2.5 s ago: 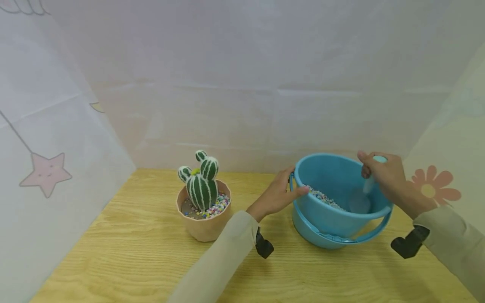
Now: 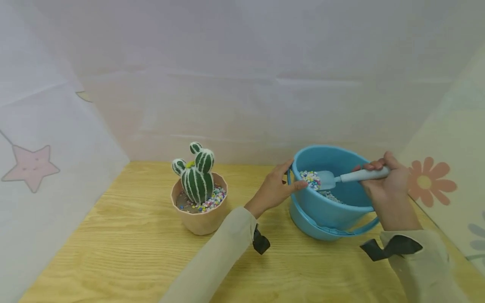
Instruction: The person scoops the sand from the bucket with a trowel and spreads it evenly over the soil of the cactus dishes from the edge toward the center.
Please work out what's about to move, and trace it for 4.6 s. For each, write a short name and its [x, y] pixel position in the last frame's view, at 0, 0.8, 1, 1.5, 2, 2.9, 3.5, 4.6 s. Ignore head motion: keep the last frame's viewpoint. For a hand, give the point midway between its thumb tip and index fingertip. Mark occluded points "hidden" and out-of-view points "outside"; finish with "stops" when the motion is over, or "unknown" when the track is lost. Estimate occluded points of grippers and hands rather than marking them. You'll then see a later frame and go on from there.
light blue trowel: [343, 178] [348, 169] [350, 168] [352, 170] [350, 175] stops
right hand: [395, 156] [410, 155] [413, 154] [415, 157] [412, 155] [419, 156] stops

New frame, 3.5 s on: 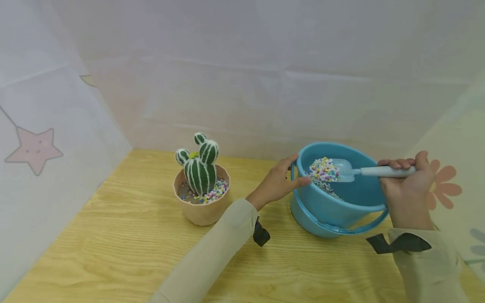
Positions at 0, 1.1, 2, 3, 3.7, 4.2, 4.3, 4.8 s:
light blue trowel: [359, 172] [358, 174] [358, 174] [359, 168] [358, 169] [352, 167] [350, 167] [342, 165]
left hand: [310, 166] [309, 166] [309, 166] [310, 166] [304, 166] [297, 165] [295, 165] [287, 166]
right hand: [427, 158] [424, 159] [422, 157] [429, 159] [426, 160] [421, 157] [418, 157] [409, 153]

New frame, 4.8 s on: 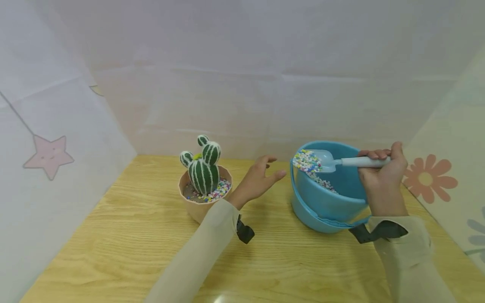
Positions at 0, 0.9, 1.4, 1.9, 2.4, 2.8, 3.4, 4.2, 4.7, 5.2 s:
light blue trowel: [339, 162] [322, 158] [311, 157] [303, 157] [287, 158] [276, 160] [262, 169] [252, 180] stops
left hand: [286, 164] [274, 171] [270, 175] [267, 181] [264, 192] [259, 198] [246, 213] [199, 218] [184, 192] [189, 182]
right hand: [401, 148] [378, 142] [364, 138] [354, 136] [338, 137] [326, 139] [310, 147] [296, 159] [293, 164] [296, 164]

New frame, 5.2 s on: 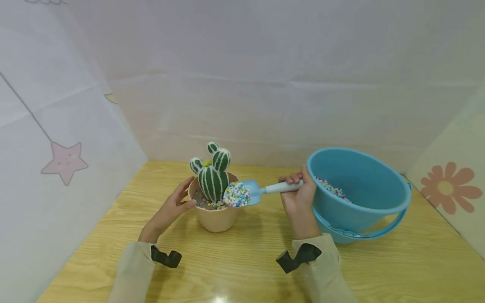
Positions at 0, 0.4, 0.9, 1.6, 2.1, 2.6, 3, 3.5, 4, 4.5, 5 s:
left hand: [199, 188] [199, 189] [195, 189] [198, 193] [195, 194] [194, 195] [195, 198] [198, 198] [198, 197] [199, 201] [198, 202]

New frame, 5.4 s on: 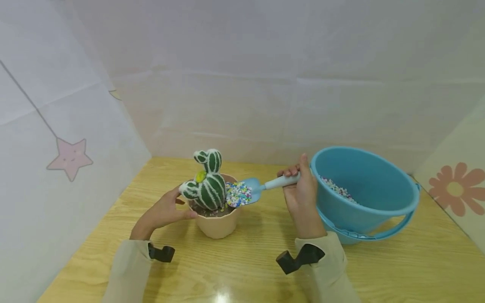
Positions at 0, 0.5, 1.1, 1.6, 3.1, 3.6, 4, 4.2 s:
light blue trowel: [264, 187] [262, 184] [261, 183] [260, 183] [255, 174] stops
right hand: [308, 162] [304, 157] [301, 155] [299, 154] [286, 140] [279, 140] [269, 142] [270, 140]

